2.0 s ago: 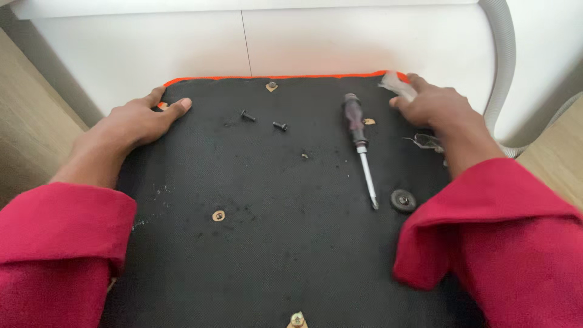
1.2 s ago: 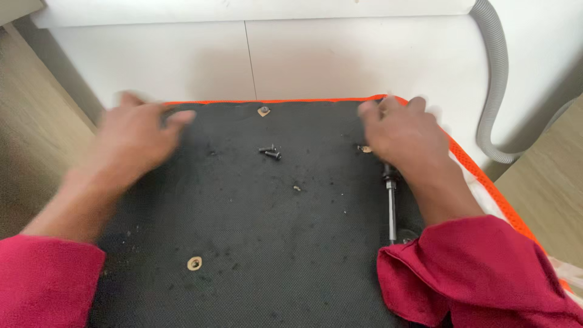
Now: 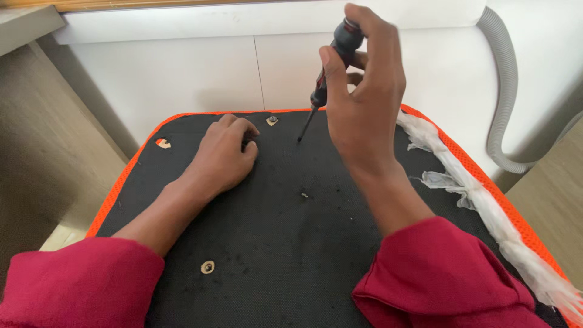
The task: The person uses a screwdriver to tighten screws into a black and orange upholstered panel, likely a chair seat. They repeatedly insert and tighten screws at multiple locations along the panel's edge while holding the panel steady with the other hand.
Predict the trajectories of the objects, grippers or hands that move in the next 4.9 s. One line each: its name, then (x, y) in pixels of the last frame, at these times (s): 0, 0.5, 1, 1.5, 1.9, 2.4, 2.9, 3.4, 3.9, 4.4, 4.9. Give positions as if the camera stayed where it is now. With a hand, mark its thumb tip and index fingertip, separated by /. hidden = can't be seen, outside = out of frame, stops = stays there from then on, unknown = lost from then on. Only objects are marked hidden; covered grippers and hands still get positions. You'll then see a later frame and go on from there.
black and red screwdriver: (328, 78) (323, 61) (325, 91) (313, 87) (296, 81) (286, 79) (284, 76) (286, 76) (280, 77) (275, 86) (273, 91)
small black screw: hidden hidden (276, 131) (271, 130) (271, 132) (272, 132) (271, 131) (271, 131) (269, 134) (266, 137) (264, 140)
left hand: (251, 144)/(254, 134) (268, 135)/(259, 133) (272, 134)/(268, 128) (269, 134)/(270, 128) (269, 136)/(268, 129) (269, 137)/(266, 127) (273, 140)/(265, 132) (275, 141)/(267, 130) (271, 144)/(263, 128) (272, 147)/(265, 137) (270, 154)/(260, 140)
right hand: (329, 52)/(349, 13) (312, 67)/(356, 9) (321, 86)/(371, 42) (308, 86)/(349, 39) (295, 84)/(321, 35) (274, 81)/(300, 26) (272, 79)/(297, 27) (277, 83)/(300, 32) (275, 86)/(295, 35) (268, 92)/(284, 46) (270, 98)/(286, 56)

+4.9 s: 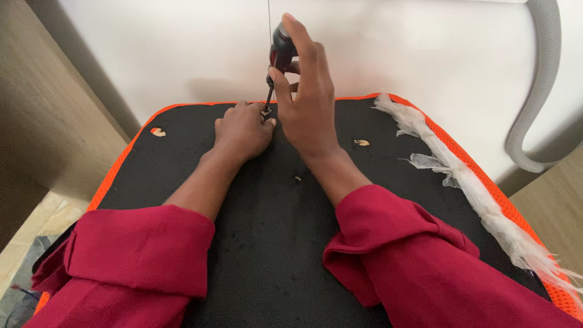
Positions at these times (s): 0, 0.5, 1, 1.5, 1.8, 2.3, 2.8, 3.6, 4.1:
black and red screwdriver: (278, 62) (289, 54) (300, 66) (291, 61) (294, 62) (293, 61) (295, 60) (299, 62) (294, 60)
left hand: (273, 124)/(263, 111) (273, 118)/(261, 99) (273, 126)/(262, 98) (280, 128)/(266, 98) (284, 128)/(273, 96) (282, 129)/(268, 98) (274, 125)/(253, 90) stops
right hand: (275, 70)/(293, 29) (286, 61)/(314, 23) (300, 70)/(327, 31) (285, 66)/(305, 21) (287, 73)/(312, 23) (285, 65)/(313, 25) (285, 71)/(317, 32) (297, 63)/(322, 24) (294, 65)/(314, 24)

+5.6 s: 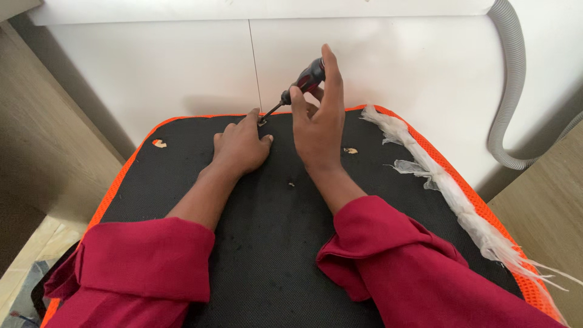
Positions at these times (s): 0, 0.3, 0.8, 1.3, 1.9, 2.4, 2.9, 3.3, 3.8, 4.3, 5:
black and red screwdriver: (300, 86) (302, 89) (304, 89) (299, 80) (296, 81) (297, 78) (285, 71) (286, 76) (290, 80) stops
left hand: (270, 141)/(253, 111) (270, 139)/(255, 112) (269, 141)/(254, 111) (257, 131)/(253, 116) (259, 135)/(264, 127) (257, 136)/(256, 111) (258, 135)/(259, 112) (255, 138)/(259, 113) (257, 137)/(259, 116) (258, 138)/(261, 121) (260, 138)/(262, 122)
right hand: (301, 90)/(326, 51) (311, 88)/(332, 51) (307, 87)/(337, 49) (301, 80)/(322, 40) (300, 81)/(318, 46) (296, 80)/(317, 46) (276, 75)/(300, 35) (279, 75)/(297, 41) (285, 79)/(305, 44) (285, 83)/(307, 44) (290, 77)/(304, 43)

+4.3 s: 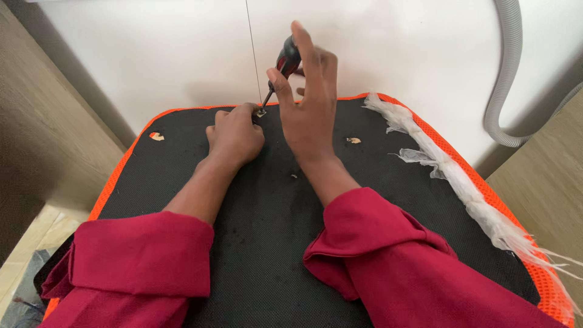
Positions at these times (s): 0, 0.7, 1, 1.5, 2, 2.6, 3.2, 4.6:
left hand: (253, 129)/(255, 112) (255, 129)/(257, 113) (251, 126)/(249, 110) (252, 128)/(252, 113) (253, 126)/(254, 114) (257, 130)/(248, 89) (260, 130)/(251, 95) (251, 126)/(256, 121)
right hand: (277, 70)/(298, 29) (282, 65)/(295, 27) (287, 68)/(298, 34) (283, 67)/(298, 31) (284, 73)/(303, 31) (278, 72)/(299, 33) (288, 72)/(313, 31) (291, 71)/(307, 32)

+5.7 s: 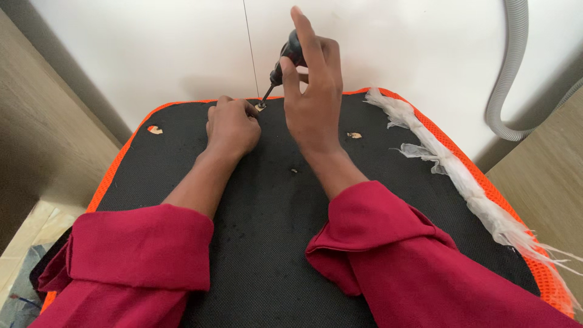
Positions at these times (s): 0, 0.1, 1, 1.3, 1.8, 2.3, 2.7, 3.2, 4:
right hand: (287, 60)/(301, 20) (287, 58)/(300, 16) (284, 58)/(298, 18) (292, 55)/(305, 13) (280, 62)/(299, 20) (279, 54)/(302, 14) (283, 54)/(296, 10) (278, 63)/(302, 19) (281, 62)/(301, 34)

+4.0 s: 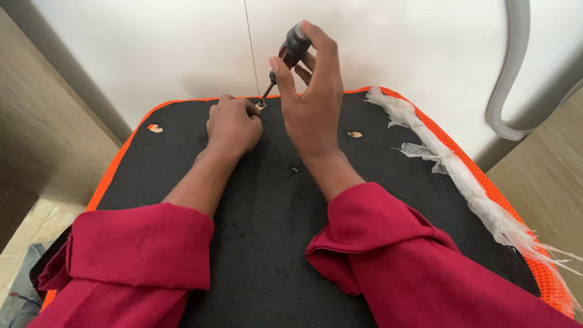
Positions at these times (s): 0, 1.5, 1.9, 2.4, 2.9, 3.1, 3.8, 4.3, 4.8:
black and red screwdriver: (284, 60) (263, 59) (265, 59) (265, 60) (264, 59) (266, 59) (271, 61) stops
right hand: (281, 61)/(302, 33) (258, 67)/(265, 29) (259, 60)/(266, 22) (257, 66)/(266, 24) (263, 63)/(266, 23) (266, 62)/(268, 19) (267, 66)/(275, 25) (271, 60)/(276, 21) (265, 63)/(273, 26)

